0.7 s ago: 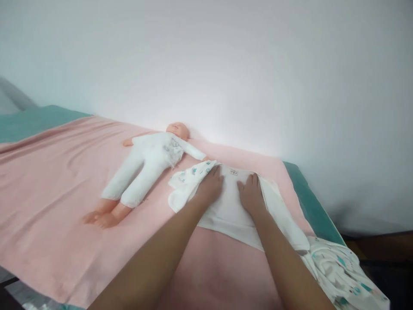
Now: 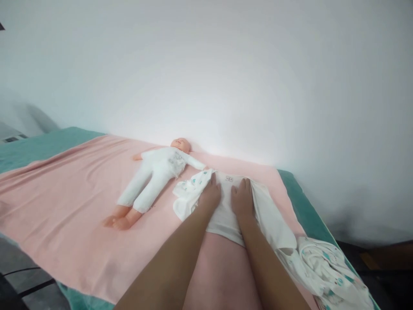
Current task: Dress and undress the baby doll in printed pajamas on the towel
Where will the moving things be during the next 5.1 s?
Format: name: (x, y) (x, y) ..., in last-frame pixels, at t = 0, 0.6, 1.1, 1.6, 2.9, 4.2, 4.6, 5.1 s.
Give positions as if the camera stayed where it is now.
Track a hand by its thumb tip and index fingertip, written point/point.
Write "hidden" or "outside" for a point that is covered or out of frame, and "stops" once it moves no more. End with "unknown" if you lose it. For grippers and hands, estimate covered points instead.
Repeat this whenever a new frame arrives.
left hand: (219, 183)/(214, 172) (220, 190)/(213, 178) (219, 203)/(214, 190) (216, 222)/(215, 206) (181, 187)/(179, 181) (189, 181)/(192, 174) (195, 199)/(192, 199) (196, 198)/(192, 198)
right hand: (236, 185)/(243, 178) (230, 190)/(239, 183) (224, 206)/(234, 196) (228, 224)/(225, 209) (209, 185)/(211, 176) (209, 181)/(209, 176) (209, 179)/(213, 172) (219, 183)/(216, 177)

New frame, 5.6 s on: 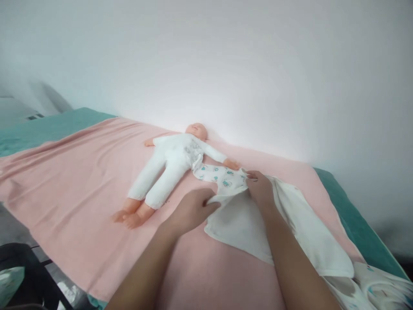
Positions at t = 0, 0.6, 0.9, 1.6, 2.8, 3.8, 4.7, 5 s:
left hand: (217, 202)/(212, 208) (241, 235)/(233, 236) (201, 198)/(198, 207) (200, 208)/(204, 207) stops
right hand: (250, 180)/(246, 173) (248, 181)/(248, 177) (242, 175)/(238, 169) (229, 184)/(231, 174) (319, 220)/(314, 225) (317, 217)/(309, 214) (271, 230)/(270, 237) (343, 233)/(337, 234)

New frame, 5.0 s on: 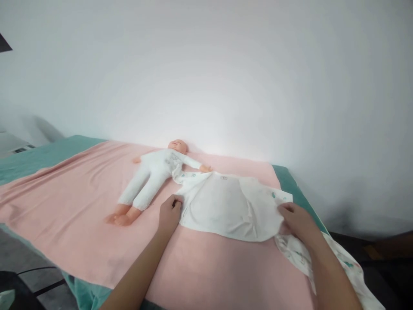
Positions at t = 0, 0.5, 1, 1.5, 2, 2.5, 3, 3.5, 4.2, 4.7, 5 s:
left hand: (178, 203)/(182, 203) (178, 203)/(182, 203) (178, 202)/(182, 202) (179, 201)/(183, 201) (190, 209)/(192, 200) (184, 211)/(192, 200) (186, 219)/(200, 209) (196, 220)/(205, 211) (192, 211)/(199, 214) (183, 206)/(189, 208) (182, 205)/(187, 207)
right hand: (278, 204)/(276, 207) (236, 206)/(232, 199) (221, 182)/(236, 178) (219, 217)/(228, 202) (248, 244)/(239, 232) (244, 242)/(238, 239) (217, 185)/(230, 179) (218, 184)/(224, 176) (211, 186)/(207, 177) (204, 199)/(193, 188) (198, 211)/(185, 201)

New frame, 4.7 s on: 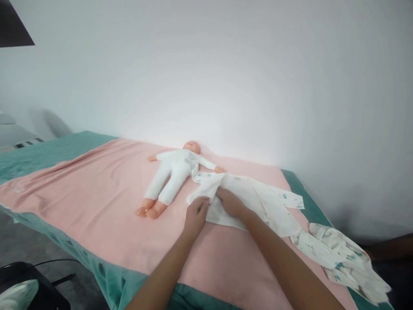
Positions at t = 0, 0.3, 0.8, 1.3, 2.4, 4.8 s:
baby doll with white cloth body: (176, 164) (176, 164) (176, 164) (176, 164) (176, 164) (251, 190)
left hand: (207, 203)/(212, 205) (206, 201)/(210, 204) (205, 201)/(209, 203) (203, 201)/(208, 203) (191, 199)/(196, 195) (244, 194)/(241, 187)
right hand: (222, 198)/(211, 188) (219, 209)/(206, 199) (223, 236)/(206, 222) (236, 225)/(223, 213) (241, 212)/(246, 199) unknown

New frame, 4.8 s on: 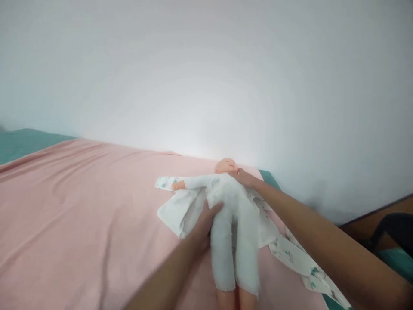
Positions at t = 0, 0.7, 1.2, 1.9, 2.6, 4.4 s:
printed white pajama top: (226, 209) (218, 208) (217, 210) (216, 211) (220, 209) (217, 199)
baby doll with white cloth body: (229, 196) (230, 200) (237, 204) (235, 203) (236, 201) (215, 197)
left hand: (221, 203)/(219, 194) (197, 193)/(196, 190) (181, 184)/(184, 186) (196, 187)/(198, 187) (189, 184)/(188, 184) (195, 215)/(198, 209)

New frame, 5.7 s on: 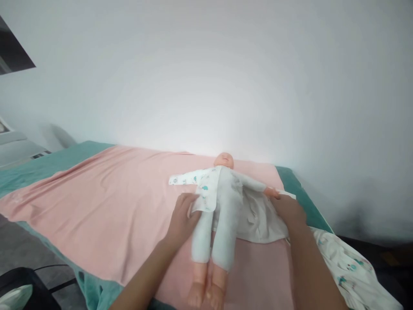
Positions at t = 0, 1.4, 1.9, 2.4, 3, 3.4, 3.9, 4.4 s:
printed white pajama top: (227, 198) (234, 193) (229, 193) (223, 192) (219, 194) stops
left hand: (198, 208)/(201, 198) (255, 181)/(258, 177) (253, 186)/(253, 182) unknown
right hand: (269, 194)/(272, 199) (282, 182)/(280, 185) unknown

